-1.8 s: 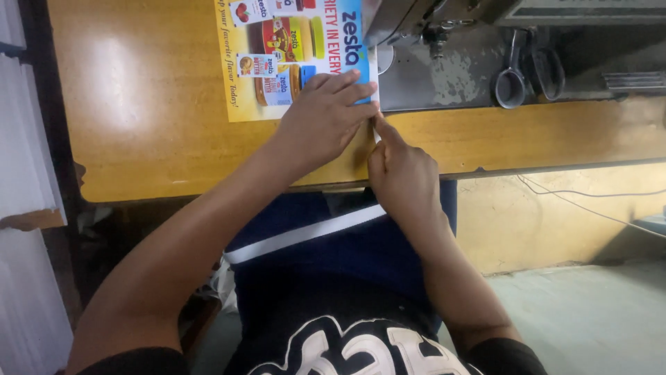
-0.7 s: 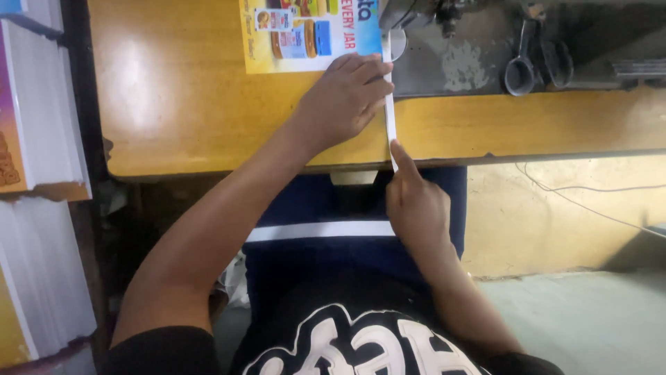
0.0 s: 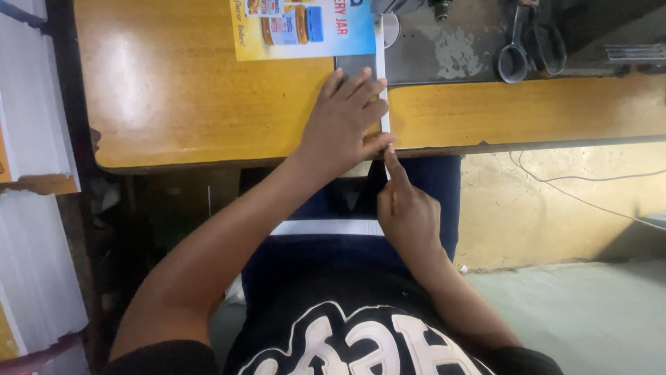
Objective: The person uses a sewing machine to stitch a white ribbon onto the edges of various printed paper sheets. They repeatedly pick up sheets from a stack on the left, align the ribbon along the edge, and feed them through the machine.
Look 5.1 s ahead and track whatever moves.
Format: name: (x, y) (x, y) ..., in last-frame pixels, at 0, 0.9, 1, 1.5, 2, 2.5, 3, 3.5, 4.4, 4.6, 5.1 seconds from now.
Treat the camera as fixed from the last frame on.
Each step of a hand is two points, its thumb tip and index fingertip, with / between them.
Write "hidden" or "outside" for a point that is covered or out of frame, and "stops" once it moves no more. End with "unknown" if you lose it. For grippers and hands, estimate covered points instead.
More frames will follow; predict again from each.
purple and orange Kadogo printed sheet: (3, 146) (3, 146) (3, 146) outside outside (308, 158) (318, 132) (316, 119) (317, 97) (314, 79) (311, 51)
left hand: (395, 137)/(387, 108) (383, 113)/(380, 81) (359, 115)/(357, 80) (21, 138)/outside outside (387, 166)/(380, 164) (381, 146)/(375, 130) (380, 126)/(379, 103) (394, 125)/(385, 86) (390, 110)/(383, 73) (379, 131)/(384, 121)
right hand: (392, 188)/(390, 151) (387, 177)/(383, 144) (386, 177)/(382, 143) (384, 174)/(384, 140) (388, 175)/(388, 141) (400, 173)/(391, 141) (396, 170)/(394, 140) (394, 172)/(391, 142) (388, 177)/(391, 144) (388, 169)/(391, 137) (390, 162)/(386, 129)

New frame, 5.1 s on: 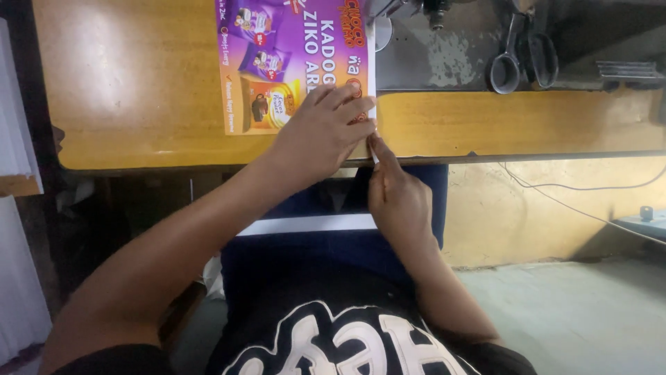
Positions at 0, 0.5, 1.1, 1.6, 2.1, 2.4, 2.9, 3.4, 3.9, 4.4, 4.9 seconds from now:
purple and orange Kadogo printed sheet: (296, 57) (293, 15) outside (282, 13) stops
yellow biscuit printed sheet: outside outside outside outside outside outside outside outside outside (151, 148) (291, 130)
white ribbon: (374, 146) (375, 111) (371, 76) (374, 116) (376, 153) (374, 138) (375, 125) (367, 140) (365, 144) (369, 142) (372, 97)
left hand: (367, 138)/(372, 128) (353, 91)/(370, 86) (355, 49)/(368, 42) (362, 100)/(378, 84) (382, 139)/(379, 103) (382, 150)/(377, 116) (386, 135)/(382, 97) (92, 195)/outside outside (213, 139)/(210, 129) (367, 140)/(366, 130)
right hand: (377, 172)/(373, 137) (382, 124)/(374, 95) (376, 85)/(372, 57) (379, 149)/(377, 116) (377, 207)/(379, 168) (377, 205)/(378, 167) (380, 195)/(381, 157) (372, 195)/(372, 165) stops

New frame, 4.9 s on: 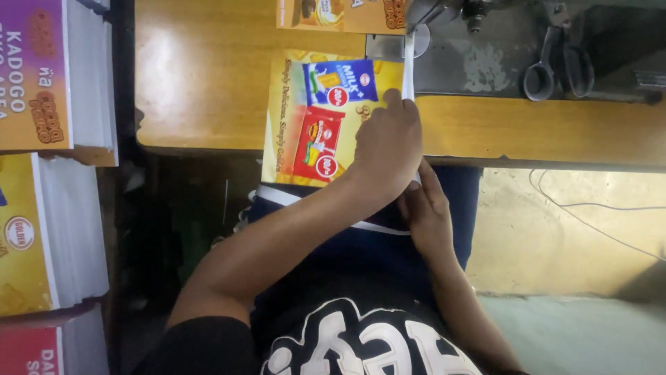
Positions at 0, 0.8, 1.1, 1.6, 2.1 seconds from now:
yellow biscuit printed sheet: (333, 120) (340, 111) (342, 109) (342, 108) (344, 89)
white ribbon: (410, 92) (408, 137) (408, 137) (408, 139) (410, 125)
left hand: (402, 133)/(402, 123) (407, 119)/(405, 102) (406, 114)/(412, 83) (407, 114)/(412, 91) (416, 130)/(413, 94)

